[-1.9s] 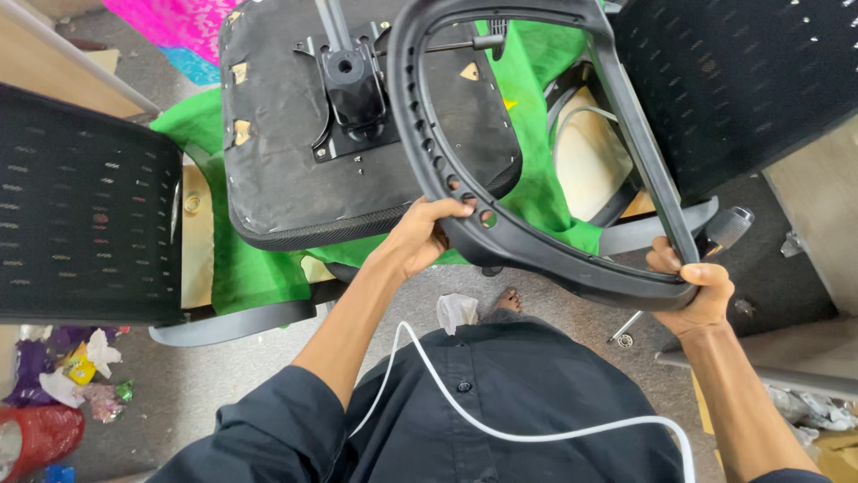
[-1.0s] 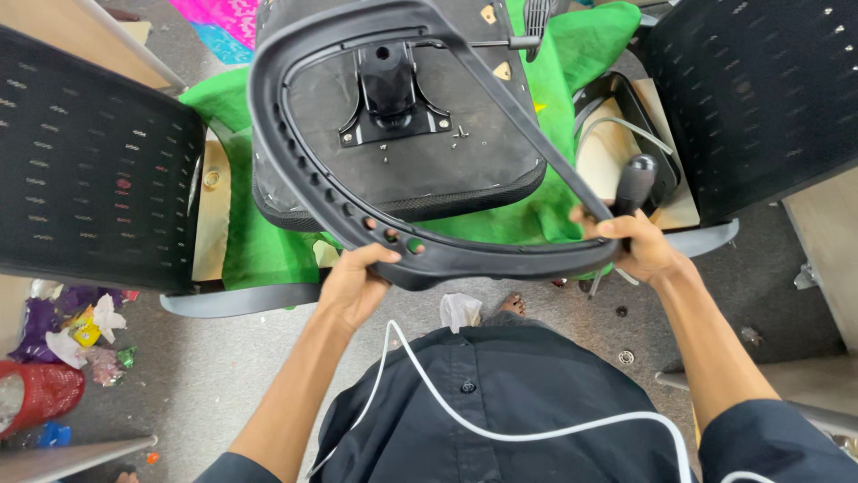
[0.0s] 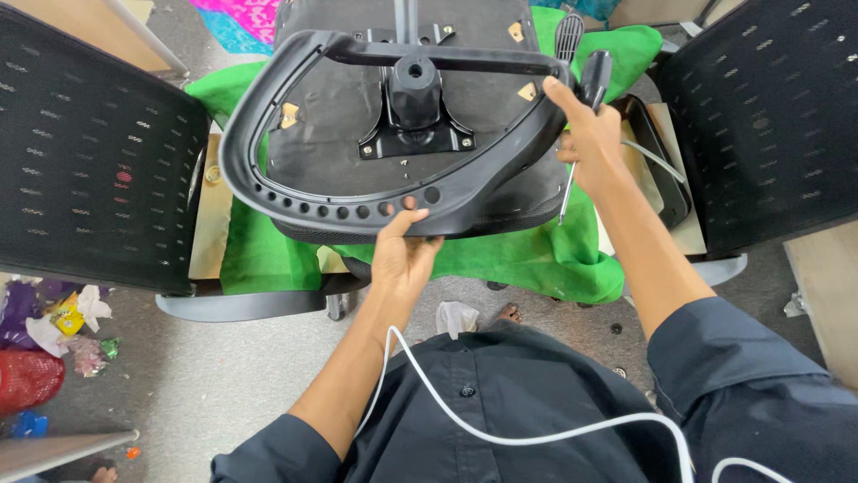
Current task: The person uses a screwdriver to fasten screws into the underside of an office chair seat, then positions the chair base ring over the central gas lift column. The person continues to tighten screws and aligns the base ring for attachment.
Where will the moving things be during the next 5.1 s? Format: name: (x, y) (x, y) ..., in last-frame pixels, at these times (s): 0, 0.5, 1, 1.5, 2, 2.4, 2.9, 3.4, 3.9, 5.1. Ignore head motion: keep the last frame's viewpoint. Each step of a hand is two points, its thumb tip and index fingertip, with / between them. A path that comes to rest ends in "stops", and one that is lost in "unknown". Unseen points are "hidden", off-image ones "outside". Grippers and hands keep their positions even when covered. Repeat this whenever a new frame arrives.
black plastic loop armrest frame: (456, 192) (474, 169) (415, 149) (415, 149) (415, 149) (415, 149) (415, 149) (415, 149) (415, 149) (485, 153)
black-handled screwdriver: (585, 123) (587, 115) (638, 191) (627, 237) (632, 243) (633, 235) (619, 170) (597, 183) (592, 138) (598, 58)
curved light gray trim strip: (646, 153) (646, 153) (646, 153) (646, 153) (637, 139) (651, 119) outside (496, 54) (395, 156) (404, 163)
left hand: (422, 214)/(398, 200) (431, 193)/(451, 214) (503, 242)/(507, 237) (525, 228)/(529, 224) (537, 230)/(542, 218) (537, 227)/(541, 215) (517, 212)/(527, 199) (421, 118)/(429, 111) (314, 104)/(319, 96) (296, 137)/(281, 115)
right hand: (552, 84)/(569, 109) (567, 68)/(578, 103) (611, 175)/(614, 172) (607, 232)/(611, 238) (606, 230)/(611, 235) (611, 227)/(616, 234) (600, 163)/(604, 161) (584, 178)/(582, 169) (582, 145)/(563, 127) (562, 43)/(585, 51)

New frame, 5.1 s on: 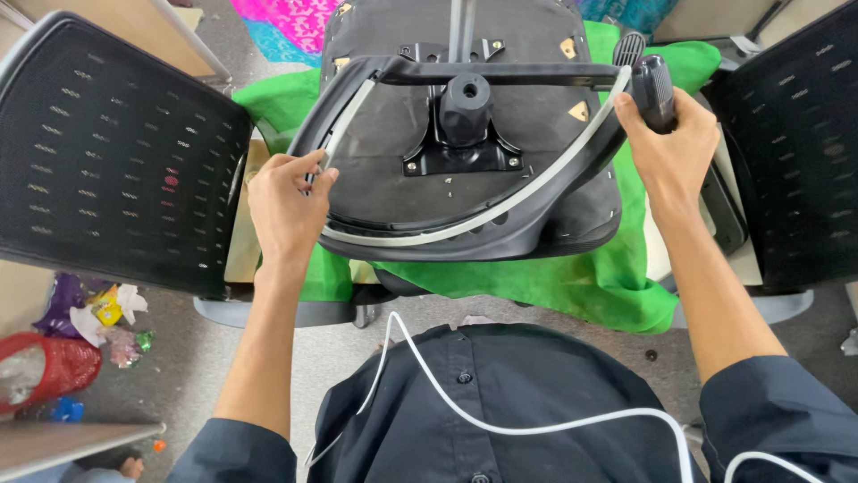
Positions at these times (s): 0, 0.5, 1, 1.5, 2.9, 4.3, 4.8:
black plastic loop armrest frame: (530, 212) (503, 178) (499, 185) (501, 183) (500, 183) (478, 192) (457, 200)
black-handled screwdriver: (657, 118) (632, 109) (641, 117) (637, 130) (609, 123) (556, 190) (522, 164)
curved light gray trim strip: (449, 232) (416, 187) (404, 183) (409, 192) (404, 201) (384, 194) (374, 195)
left hand: (333, 175)/(320, 153) (328, 147)/(318, 119) (332, 133)/(329, 105) (345, 123)/(348, 92) (349, 112)/(345, 116) (348, 106)/(349, 122) (348, 115)/(353, 123)
right hand: (619, 100)/(642, 108) (597, 94)/(619, 75) (599, 103)/(625, 115) (603, 92)/(623, 98) (572, 88)/(590, 99) (485, 191)/(590, 146) (463, 203)/(535, 112)

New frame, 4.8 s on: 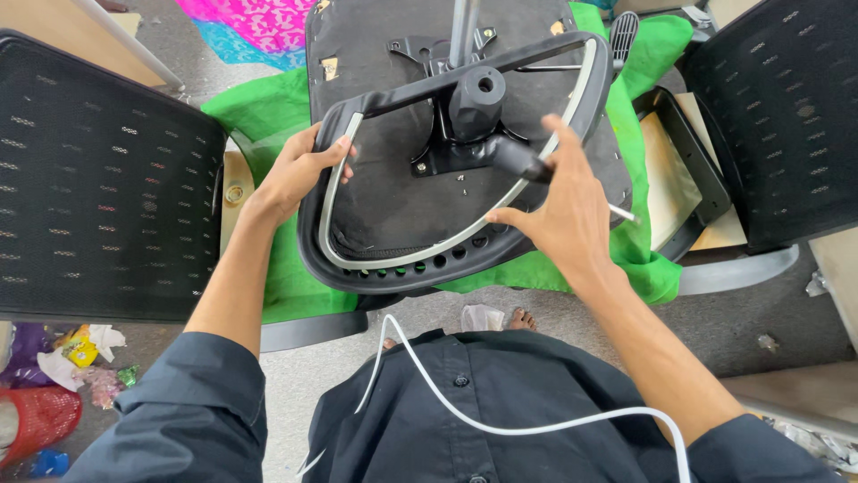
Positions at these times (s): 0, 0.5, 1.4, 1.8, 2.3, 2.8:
black plastic loop armrest frame: (499, 231) (536, 197) stops
black-handled screwdriver: (547, 174) (454, 242) (408, 253) (392, 254) (354, 252) (348, 240)
curved light gray trim strip: (429, 252) (388, 266) (484, 227) (472, 235) (447, 249) (444, 248)
right hand: (488, 220)/(555, 119) (454, 248)/(434, 240) (404, 270)/(397, 257) (385, 272)/(380, 258) (360, 266)/(358, 263) (350, 257)/(347, 247)

